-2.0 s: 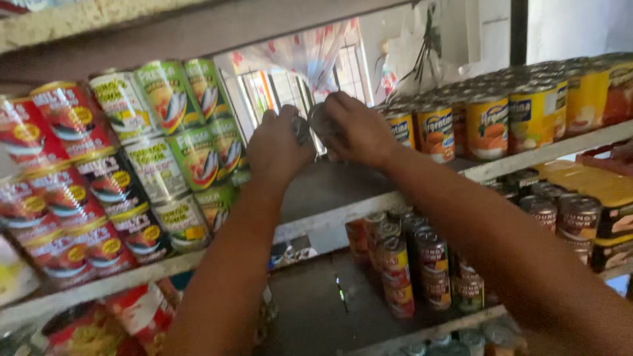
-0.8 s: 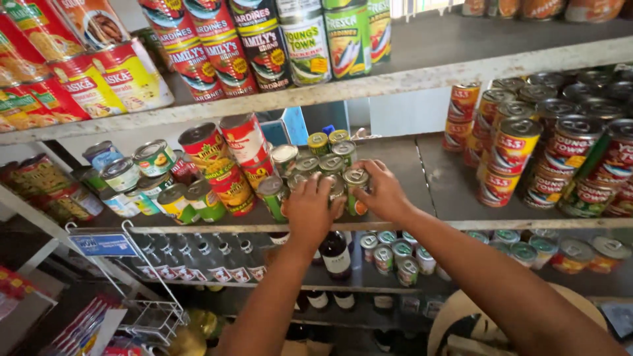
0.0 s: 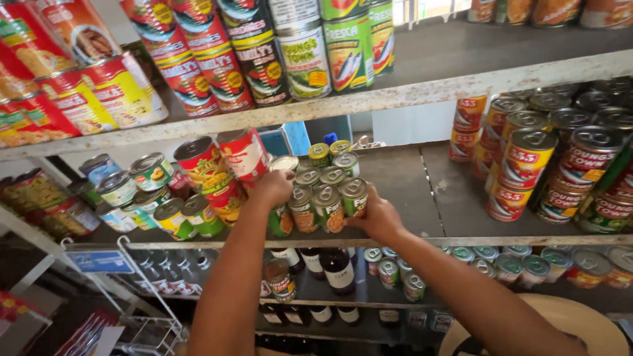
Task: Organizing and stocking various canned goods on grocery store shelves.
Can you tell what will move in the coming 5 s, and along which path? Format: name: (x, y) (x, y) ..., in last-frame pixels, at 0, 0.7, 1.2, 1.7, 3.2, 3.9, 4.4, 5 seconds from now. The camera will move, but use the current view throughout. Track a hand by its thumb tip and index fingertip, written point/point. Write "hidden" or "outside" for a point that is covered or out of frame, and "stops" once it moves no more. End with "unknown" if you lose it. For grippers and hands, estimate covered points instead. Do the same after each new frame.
green Fresca tuna can: (354, 199) (352, 197) hidden hidden hidden hidden hidden (402, 209)
left hand: (293, 181)/(293, 177) (310, 187)/(301, 180) (422, 176)/(431, 156) outside outside outside outside outside
right hand: (347, 222)/(363, 184) (338, 223)/(357, 181) (396, 204)/(398, 177) outside outside outside outside outside

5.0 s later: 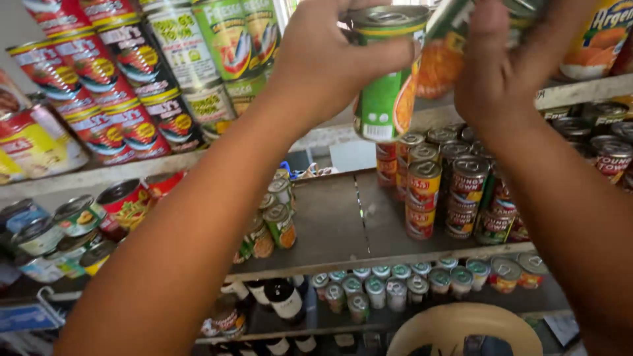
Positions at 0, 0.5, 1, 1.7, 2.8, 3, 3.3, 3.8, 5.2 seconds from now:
green Fresca tuna can: (387, 74) (291, 234) (329, 333) outside (320, 301) hidden hidden hidden hidden
green Fresca tuna can: (460, 44) (331, 237) (356, 328) outside (342, 302) hidden hidden hidden hidden
small orange Argentina can: (374, 34) (374, 34) (374, 34) (374, 34) (374, 34) (374, 34) (374, 34) hidden (392, 35)
left hand: (406, 51)/(395, 26) (305, 239)/(290, 204) (339, 350)/(327, 317) outside/(378, 346) (329, 312)/(316, 282) (342, 311)/(335, 287) (354, 285)/(359, 253) (404, 20)/outside outside
right hand: (480, 21)/outside (323, 239)/(333, 209) (350, 343)/(352, 307) outside/(449, 348) (339, 311)/(342, 287) (344, 310)/(341, 288) (357, 285)/(354, 277) (423, 16)/outside (441, 17)/outside

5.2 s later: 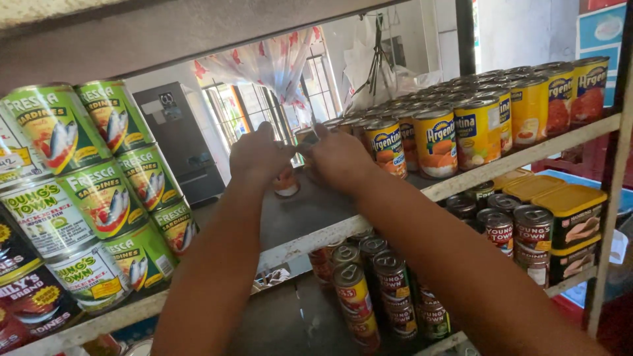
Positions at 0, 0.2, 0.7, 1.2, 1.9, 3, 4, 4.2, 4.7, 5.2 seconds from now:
small orange Argentina can: (284, 176) (289, 176) (282, 189) (249, 289) outside (213, 349) (204, 349) stops
small orange Argentina can: (313, 156) (311, 152) (308, 167) (325, 241) outside (255, 338) (241, 335) stops
small orange Argentina can: (386, 149) (386, 149) (386, 149) (386, 149) (386, 149) (386, 149) (386, 149) (386, 149) (382, 141) (391, 121)
small orange Argentina can: (436, 143) (436, 143) (436, 143) (436, 143) (436, 143) (436, 143) hidden hidden (438, 126) (442, 129)
left hand: (298, 151)/(269, 141) (288, 147)/(270, 149) (284, 167)/(264, 161) (239, 251)/(240, 241) (247, 354)/(234, 349) outside/(221, 335) (400, 160)/(377, 126) (402, 163)/(370, 115) (412, 165)/(397, 117) (407, 142)/(395, 116)
right hand: (310, 168)/(300, 151) (309, 169)/(297, 139) (305, 187)/(297, 155) (310, 269)/(335, 227) outside/(266, 339) outside/(275, 315) (420, 145)/(433, 106) (429, 137)/(446, 88) (428, 149)/(427, 125) (435, 151)/(453, 126)

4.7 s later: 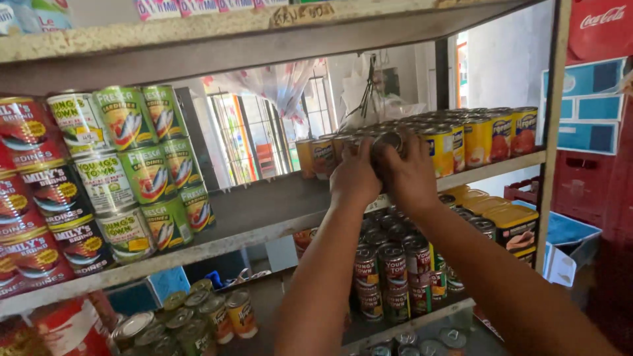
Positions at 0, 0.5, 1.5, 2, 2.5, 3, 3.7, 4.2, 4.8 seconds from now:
small orange Argentina can: (361, 158) (366, 146) (234, 335) (230, 331) (227, 322) (222, 316) (215, 311) (212, 315) (208, 320)
small orange Argentina can: (391, 150) (394, 152) (258, 323) (258, 315) (253, 312) (247, 305) (241, 300) (236, 303) (228, 307)
left hand: (375, 176)/(367, 141) (371, 160)/(362, 141) (240, 345)/(224, 331) (238, 345)/(224, 321) (227, 329)/(219, 317) (219, 318)/(216, 309) (228, 317)/(216, 307) (232, 311)/(233, 292) (163, 195)/(99, 168)
right hand: (383, 165)/(383, 149) (390, 167)/(400, 151) (255, 334)/(262, 309) (252, 342)/(264, 309) (248, 336)/(262, 297) (241, 330)/(258, 291) (238, 325)/(254, 283) (257, 345)/(258, 322) (116, 154)/(133, 105)

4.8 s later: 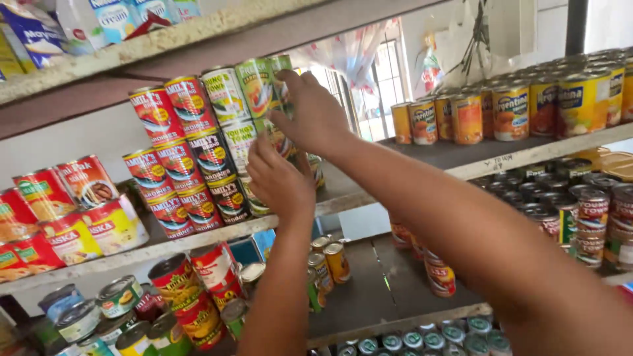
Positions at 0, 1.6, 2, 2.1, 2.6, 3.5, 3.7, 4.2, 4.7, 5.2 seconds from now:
green Fresca sardine can: (258, 87) hidden hidden (402, 175) (389, 227) (404, 283) (399, 278) (397, 264) (399, 257) (394, 253)
stack of two green Fresca sardine cans: (277, 143) (311, 151) (369, 205) (389, 227) (392, 262) (382, 244) (379, 239) (391, 222) (394, 225) (375, 224)
left hand: (302, 154)/(260, 130) (332, 150)/(292, 132) (391, 211)/(344, 184) (410, 248)/(364, 217) (408, 276)/(379, 255) (390, 258)/(367, 241) (387, 256)/(368, 242) (393, 234)/(374, 220) (389, 242)/(383, 231) (384, 262)/(376, 253)

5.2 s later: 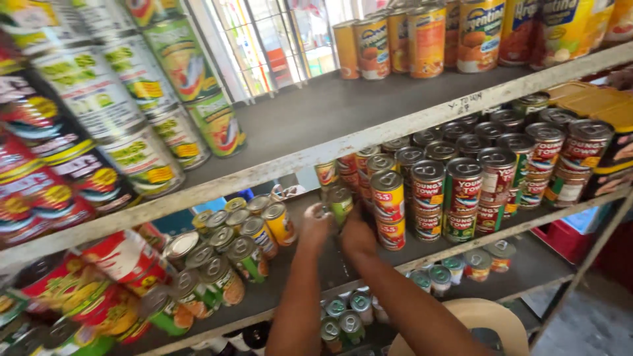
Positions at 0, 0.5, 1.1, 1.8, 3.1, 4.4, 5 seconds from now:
green Fresca sardine can: (340, 205) (323, 223) (323, 223) (323, 223) hidden hidden hidden
stack of two green Fresca sardine cans: (173, 40) (173, 40) (173, 40) (176, 18) (335, 190) (333, 218) (334, 217)
green Fresca sardine can: (218, 125) (218, 125) (209, 121) (199, 116) (286, 242) (315, 179) (326, 174)
left hand: (331, 213)/(322, 203) (308, 233)/(308, 224) (184, 121)/(98, 57) (183, 124)/(127, 105) (293, 245)/(257, 224) (318, 193)/(304, 178) (329, 201)/(327, 197)
right hand: (346, 224)/(364, 201) (331, 253)/(335, 239) (153, 48)/(166, 24) (89, 23)/(152, 17) (309, 234)/(321, 194) (321, 243)/(344, 213) (322, 241)/(348, 212)

